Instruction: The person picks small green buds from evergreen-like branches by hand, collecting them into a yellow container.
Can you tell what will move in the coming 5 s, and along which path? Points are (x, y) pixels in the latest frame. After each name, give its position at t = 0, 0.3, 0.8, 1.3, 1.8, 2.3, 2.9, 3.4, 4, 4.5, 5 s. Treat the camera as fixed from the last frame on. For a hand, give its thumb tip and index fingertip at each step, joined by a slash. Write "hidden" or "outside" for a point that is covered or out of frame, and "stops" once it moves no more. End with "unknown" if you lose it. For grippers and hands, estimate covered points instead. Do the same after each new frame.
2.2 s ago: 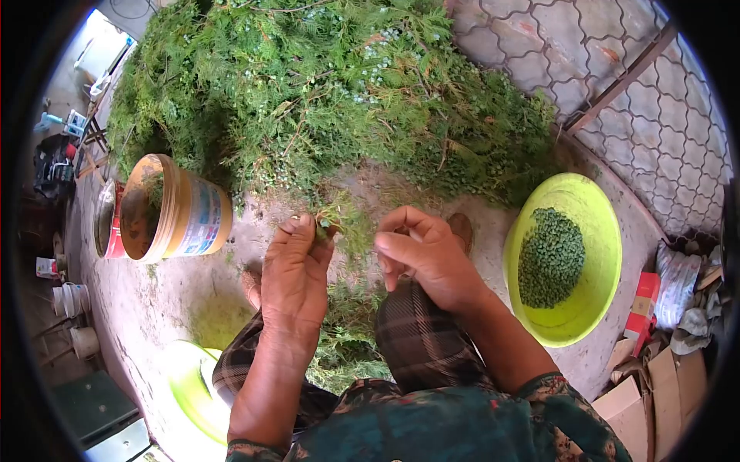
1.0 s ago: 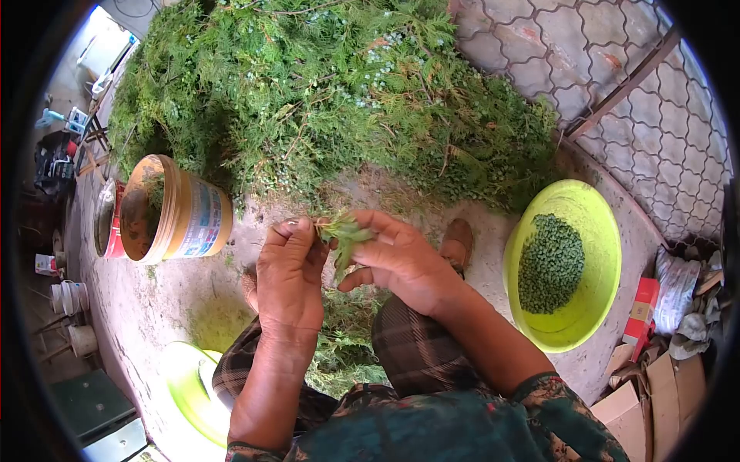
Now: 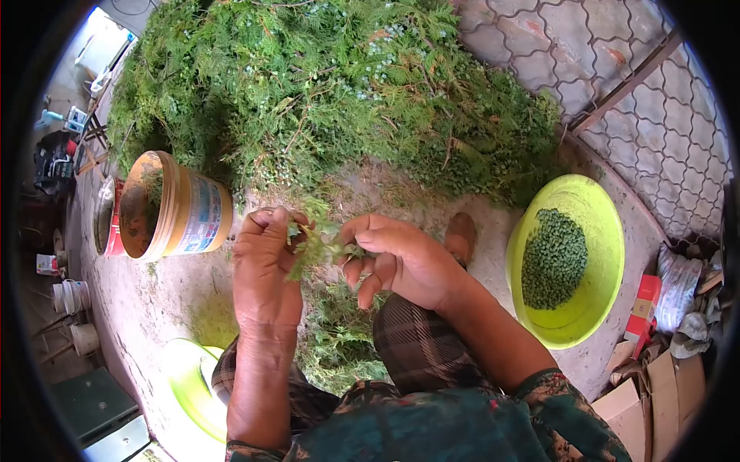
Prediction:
small evergreen sprig: (314, 240) (336, 236) (321, 238) (323, 228) (338, 227) (345, 229) (360, 247) hidden hidden hidden hidden
handful of green buds: hidden hidden (374, 239) hidden hidden hidden (450, 218) hidden hidden hidden hidden
small evergreen sprig with buds: hidden hidden hidden hidden hidden hidden hidden hidden hidden (375, 193) (393, 196)
left hand: (277, 212)/(276, 217) (299, 217)/(291, 221) (280, 211)/(280, 213) (265, 205)/(262, 208) (320, 214)/(307, 218) (335, 222)/(323, 224) (337, 225)/(333, 226) (336, 257)/(335, 259) (315, 194)/(310, 192) (365, 176)/(365, 175) (394, 179)/(391, 190)
right hand: (367, 230)/(347, 242) (354, 240)/(349, 247) (383, 224)/(356, 232) (377, 233)/(371, 249) (356, 238)/(359, 223) (355, 241)/(358, 226) (462, 191)/(445, 208) (541, 230)/(537, 226) (411, 209)/(408, 211) (389, 183)/(384, 172) (395, 189)/(395, 182)

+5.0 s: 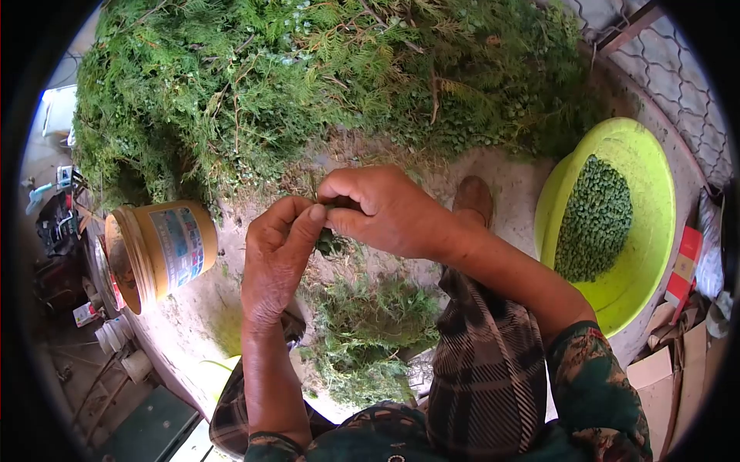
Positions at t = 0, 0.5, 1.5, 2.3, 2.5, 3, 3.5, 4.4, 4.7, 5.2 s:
small evergreen sprig with buds: (326, 231) (347, 228) (350, 218) (335, 213) (345, 214) (340, 203) (331, 199) (329, 200) (342, 213) hidden
handful of green buds: hidden hidden (375, 199) (371, 195) (378, 190) (368, 189) (392, 185) (395, 179) (386, 192) (392, 219)
left hand: (318, 207)/(325, 218) (320, 197)/(332, 205) (315, 182)/(328, 189) (300, 191)/(314, 197) (318, 188)/(326, 195) (322, 187)/(321, 195) (312, 193)/(317, 186) (305, 190)/(306, 187) (308, 189)/(312, 190) (346, 230)/(346, 226)
right hand: (327, 219)/(329, 202) (359, 198)/(349, 193) (361, 218)/(349, 208) (348, 218)/(344, 196) (355, 198)/(356, 204) (350, 197)/(347, 199) (395, 176)/(381, 177) (400, 173)/(384, 174) (361, 207)/(356, 201) (385, 219)/(375, 223)

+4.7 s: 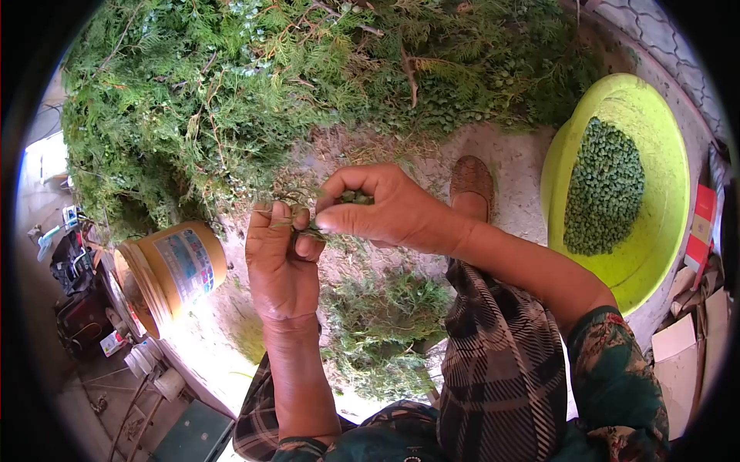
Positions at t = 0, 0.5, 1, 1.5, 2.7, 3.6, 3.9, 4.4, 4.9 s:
handful of green buds: (353, 199) (367, 225) (379, 202) (391, 207) (408, 197) (401, 201) (383, 196) (385, 198) (381, 201)
left hand: (273, 210)/(278, 209) (328, 239)/(329, 235) (284, 221)/(283, 218) (285, 232)/(280, 225) (304, 149)/(303, 146) (290, 205)/(283, 205) (288, 213)/(283, 213) (379, 215)/(376, 196) (360, 197)/(363, 193)
right hand: (327, 221)/(324, 213) (359, 226)/(351, 231) (359, 179)/(368, 195) (373, 191)/(384, 204) (396, 178)/(395, 193) (392, 184)/(387, 194) (384, 169)/(371, 185) (380, 173)/(367, 185) (376, 178)/(363, 193)

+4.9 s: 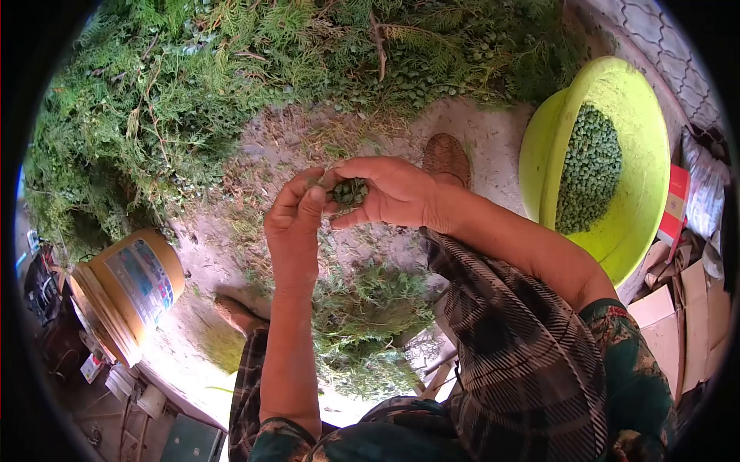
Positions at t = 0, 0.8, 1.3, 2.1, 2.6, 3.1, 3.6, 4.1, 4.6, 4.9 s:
handful of green buds: (349, 192) (353, 179) (354, 183) (364, 185) (358, 195) (351, 206) (344, 219) (361, 218) (358, 214) (357, 207)
left hand: (325, 189)/(328, 184) (349, 200)/(348, 184) (307, 181)/(316, 179) (267, 225)/(260, 223) (283, 224)/(289, 218) (313, 227)/(312, 222) (244, 200)/(242, 197) (223, 215)/(224, 213) (231, 196)/(226, 185) (236, 200)/(231, 193)
right hand: (342, 164)/(328, 184) (349, 150)/(335, 163) (346, 149)/(336, 171) (346, 157)/(347, 177) (308, 214)/(320, 226) (313, 216)/(328, 224) (317, 202)/(325, 218) (319, 193)/(336, 214) (320, 195)/(341, 210) (325, 184)/(336, 201)

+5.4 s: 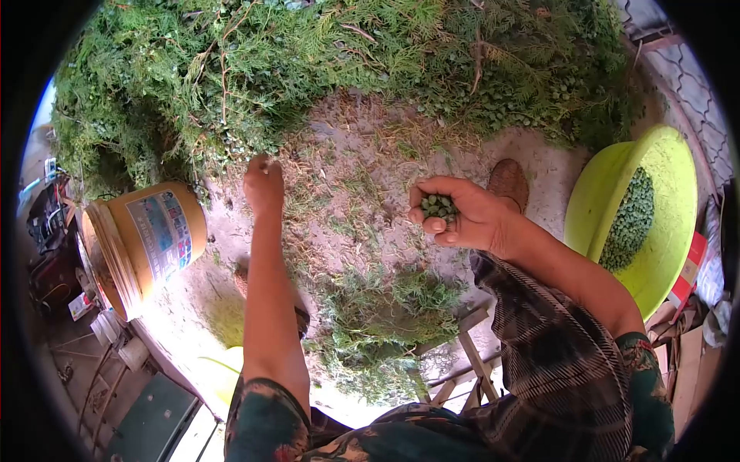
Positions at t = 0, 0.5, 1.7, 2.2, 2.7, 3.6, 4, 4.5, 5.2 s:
handful of green buds: hidden hidden (469, 196) (490, 202) (484, 199) (476, 195) (468, 196) (467, 197) (448, 196)
left hand: (281, 160)/(270, 155) (269, 152)/(263, 146) (458, 208)/(470, 148) (441, 219)/(450, 145) (399, 198)/(412, 165) (308, 146)/(309, 140) (324, 147)/(319, 142) (321, 126)/(315, 117) (395, 169)/(389, 155)
right hand: (424, 183)/(420, 201) (423, 182)/(420, 199) (544, 140)/(509, 140) (504, 143)/(469, 161) (488, 194)/(445, 180) (471, 163)/(466, 183) (464, 166)/(453, 182) (461, 168)/(453, 186) (446, 171)/(432, 178)

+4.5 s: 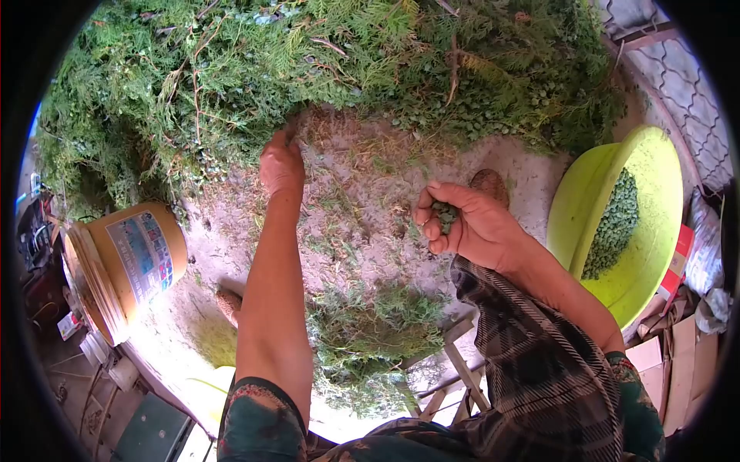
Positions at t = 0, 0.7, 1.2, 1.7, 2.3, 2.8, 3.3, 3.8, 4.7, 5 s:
handful of green buds: (444, 215) (424, 214) (435, 222) (435, 222) (446, 230) hidden hidden hidden (454, 261) hidden
leafy evergreen sprig: hidden hidden hidden (287, 178) (289, 170) (313, 219) (344, 246) (363, 267) (284, 217) (339, 235)
left hand: (295, 144)/(288, 134) (369, 189)/(361, 175) (257, 161)/(240, 159) (291, 200)/(289, 190) (288, 189)/(281, 184) (294, 209)/(300, 204) (334, 238)/(340, 235) (363, 263)/(373, 258) (272, 205)/(279, 207) (311, 213)/(330, 206)
right hand: (437, 185)/(429, 204) (422, 189)/(407, 197) (424, 192)/(419, 214) (423, 194)/(417, 213) (427, 189)/(426, 220) (380, 195)/(384, 196) (378, 234)/(368, 228) (397, 209)/(383, 199) (422, 241)/(418, 255) (417, 203)/(415, 221)

